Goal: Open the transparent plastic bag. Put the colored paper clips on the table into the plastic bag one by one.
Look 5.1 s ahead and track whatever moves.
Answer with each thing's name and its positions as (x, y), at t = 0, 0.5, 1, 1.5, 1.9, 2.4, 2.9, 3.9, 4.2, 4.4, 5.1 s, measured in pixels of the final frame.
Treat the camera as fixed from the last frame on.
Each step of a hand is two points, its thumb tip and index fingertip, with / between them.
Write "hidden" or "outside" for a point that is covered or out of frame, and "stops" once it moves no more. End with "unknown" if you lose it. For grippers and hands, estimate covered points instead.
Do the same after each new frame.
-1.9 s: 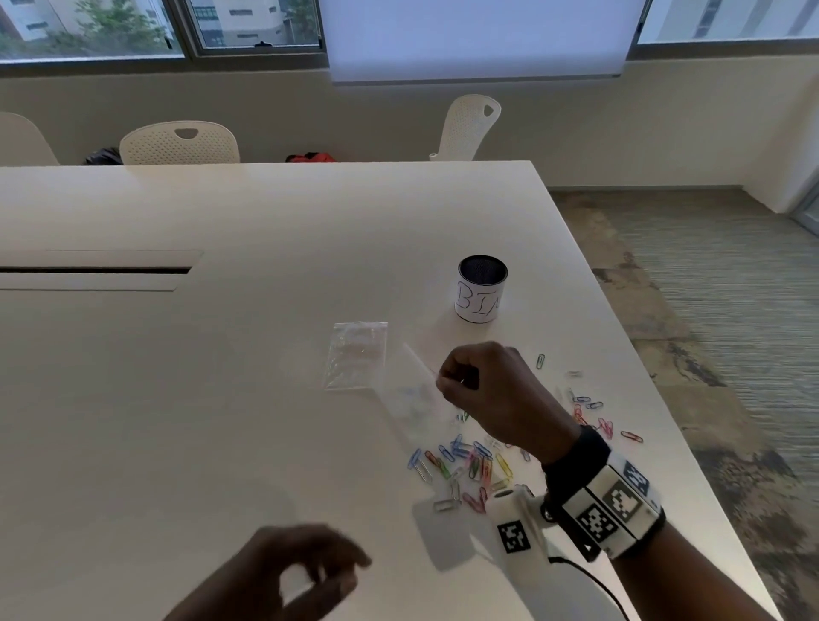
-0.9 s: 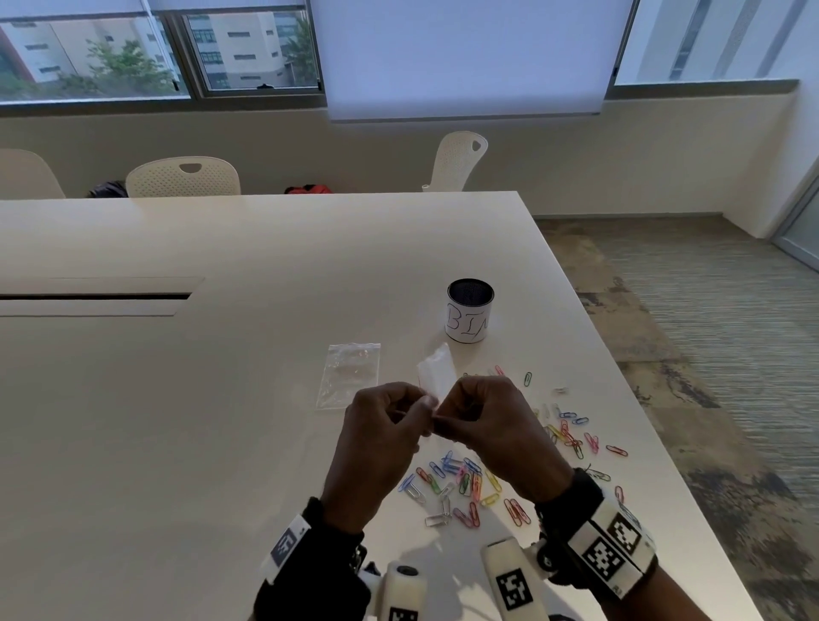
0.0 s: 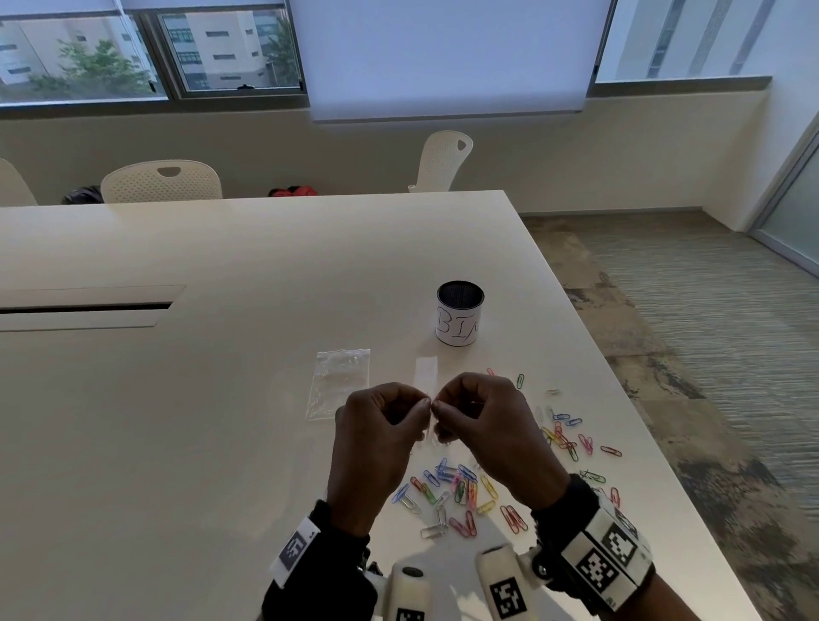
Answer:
transparent plastic zip bag: (426, 382) (435, 387) (435, 398) (432, 418) (420, 396) (420, 391) (416, 405) (422, 417) (414, 412) (403, 419) (375, 421)
left hand: (430, 402)/(431, 402) (435, 404)/(435, 406) (435, 421)/(434, 419) (419, 408)/(414, 417) (423, 410)/(412, 394) (422, 419)/(414, 405) (415, 422)/(406, 391) (431, 456)/(416, 378) (435, 450)/(416, 382) (414, 451)/(398, 396) (387, 450)/(373, 395)
right hand: (434, 407)/(437, 409) (437, 410)/(441, 414) (433, 401)/(438, 390) (440, 401)/(444, 403) (423, 421)/(438, 412) (428, 422)/(446, 411) (440, 411)/(443, 403) (431, 398)/(438, 400) (414, 437)/(407, 433) (426, 414)/(426, 409) (457, 429)/(453, 374)

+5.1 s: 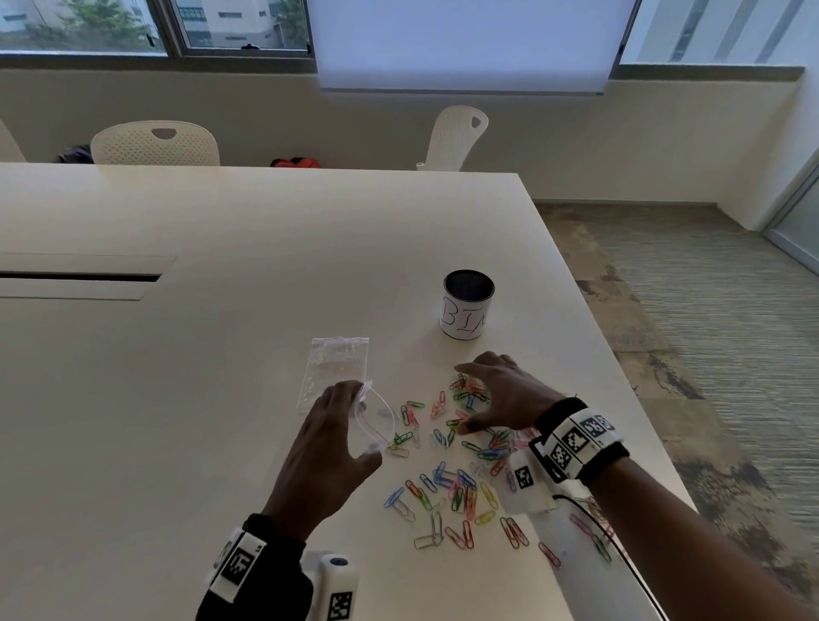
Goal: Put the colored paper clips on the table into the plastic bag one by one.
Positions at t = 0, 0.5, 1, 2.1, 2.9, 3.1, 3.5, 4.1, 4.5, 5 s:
transparent plastic zip bag: (371, 420) (369, 422) (372, 425) (369, 422) (346, 415) (354, 414) (374, 414) (378, 413) stops
bunch of colored paper clips: (409, 416) (409, 416) (409, 416) (409, 416) (421, 412) (424, 410) (431, 412) (436, 409) (439, 407) (396, 392)
left hand: (383, 452)/(370, 392) (380, 453)/(367, 396) (385, 456)/(371, 399) (380, 450)/(368, 399) (356, 445)/(342, 393) (365, 442)/(350, 391) (386, 442)/(371, 388) (389, 442)/(375, 386) (393, 443)/(380, 388) (397, 443)/(386, 391)
right hand: (458, 431)/(457, 370) (460, 401)/(457, 405) (462, 398)/(463, 392) (406, 379)/(405, 368) (410, 429)/(406, 422) (412, 430)/(407, 408) (429, 443)/(413, 408) (433, 419)/(427, 422) (444, 408)/(441, 403) (403, 396)/(401, 391)

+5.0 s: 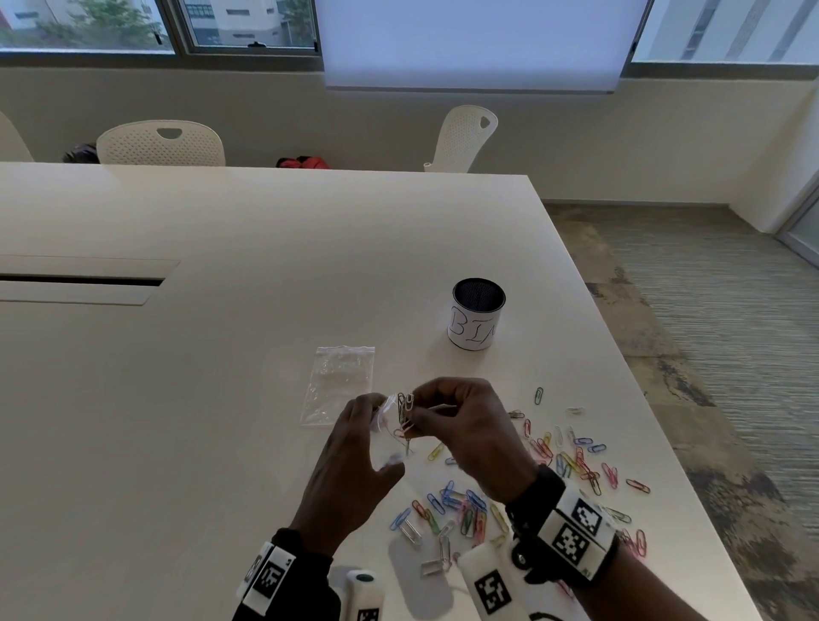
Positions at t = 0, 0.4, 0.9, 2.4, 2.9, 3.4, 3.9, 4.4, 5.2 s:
bunch of colored paper clips: hidden hidden (463, 406) (477, 438) (431, 410) hidden hidden hidden hidden
right hand: (411, 415)/(409, 409) (405, 423)/(401, 411) (487, 389)/(475, 380) (483, 434)/(476, 433) (435, 420)/(434, 409) (404, 427)/(393, 414) (546, 391)/(536, 371) (516, 430)/(498, 432) (489, 453)/(483, 456)

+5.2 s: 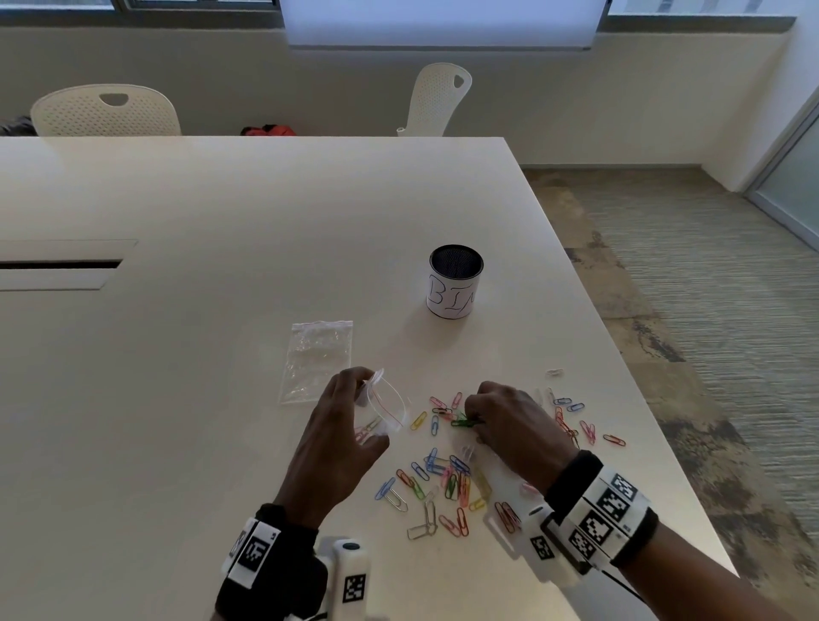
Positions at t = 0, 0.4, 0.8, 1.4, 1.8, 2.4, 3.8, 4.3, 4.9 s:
transparent plastic zip bag: (381, 408) (378, 407) (378, 408) (364, 415) (369, 409) (374, 415) (378, 413) (375, 412) (364, 417)
bunch of colored paper clips: (468, 421) (484, 418) (431, 382) hidden hidden hidden hidden hidden hidden
bunch of colored paper clips: hidden (446, 411) (446, 411) (446, 411) (446, 411) hidden hidden (478, 421) (382, 407)
right hand: (471, 418)/(465, 422) (485, 413)/(479, 407) (429, 381)/(427, 371) (367, 396)/(354, 389) (446, 378)/(437, 373) (427, 426)/(427, 423) (478, 423)/(472, 431) (482, 420)/(480, 416) (378, 407)/(375, 403)

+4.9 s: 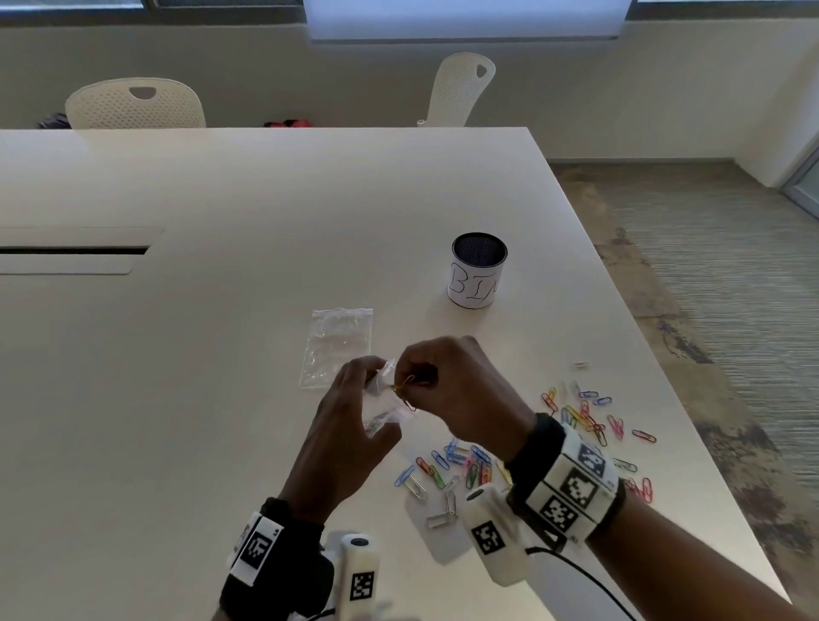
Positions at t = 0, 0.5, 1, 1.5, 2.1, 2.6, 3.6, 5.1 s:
transparent plastic zip bag: (385, 402) (386, 399) (385, 396) (392, 397) (393, 398) (405, 399) (404, 413) (414, 405)
bunch of colored paper clips: (461, 464) (461, 464) (469, 463) (478, 462) (484, 461) (496, 437) hidden hidden
bunch of colored paper clips: hidden hidden hidden hidden hidden (498, 476) (498, 476) (509, 452)
left hand: (396, 423)/(388, 370) (391, 424)/(381, 371) (385, 425)/(375, 369) (388, 425)/(384, 367) (391, 426)/(387, 370) (407, 425)/(399, 370) (419, 427)/(413, 378) (416, 431)/(410, 376)
right hand: (400, 392)/(396, 387) (411, 403)/(410, 396) (426, 521)/(397, 487) (476, 506)/(441, 439) (474, 448)/(475, 456) (492, 424)/(490, 417) (409, 396)/(395, 389) (499, 469)/(474, 426)

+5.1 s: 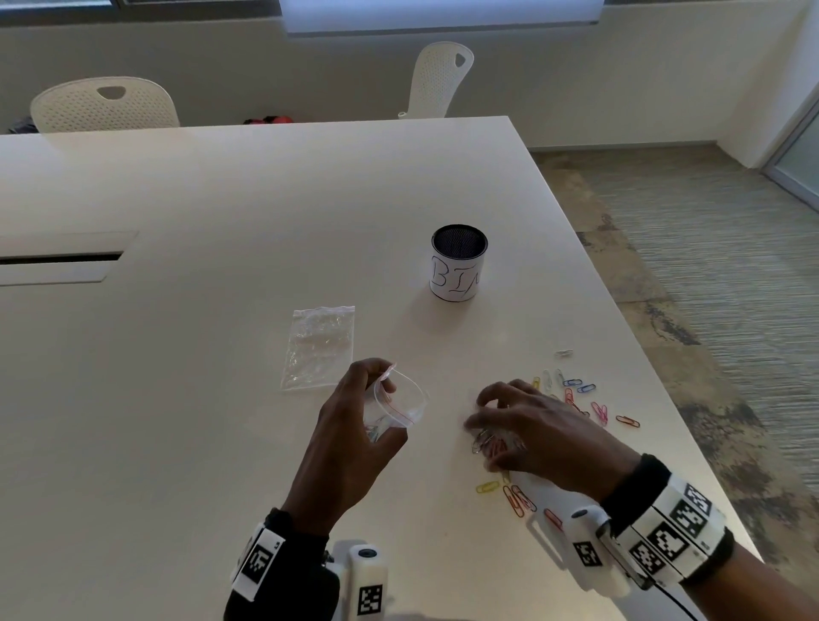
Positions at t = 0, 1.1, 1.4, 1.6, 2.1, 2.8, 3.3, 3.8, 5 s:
transparent plastic zip bag: (395, 402) (400, 403) (398, 410) (392, 421) (415, 399) (427, 402) stops
bunch of colored paper clips: (493, 444) (472, 394) (401, 390) hidden hidden hidden hidden hidden hidden
bunch of colored paper clips: (557, 402) (557, 402) (557, 402) (557, 402) (555, 401) (552, 400) (530, 417) (534, 408) hidden
left hand: (399, 428)/(390, 374) (402, 430)/(398, 374) (411, 432)/(402, 377) (410, 431)/(404, 380) (434, 420)/(419, 365) (442, 422)/(433, 371) (443, 425)/(433, 373) (441, 427)/(430, 376) (436, 426)/(428, 374)
right hand: (484, 463)/(458, 420) (480, 396)/(477, 388) (408, 396)/(401, 391) (389, 406)/(379, 403) (458, 365)/(448, 358) (538, 433)/(532, 380) (523, 419)/(515, 418) (535, 409)/(530, 403) (485, 405)/(486, 370)

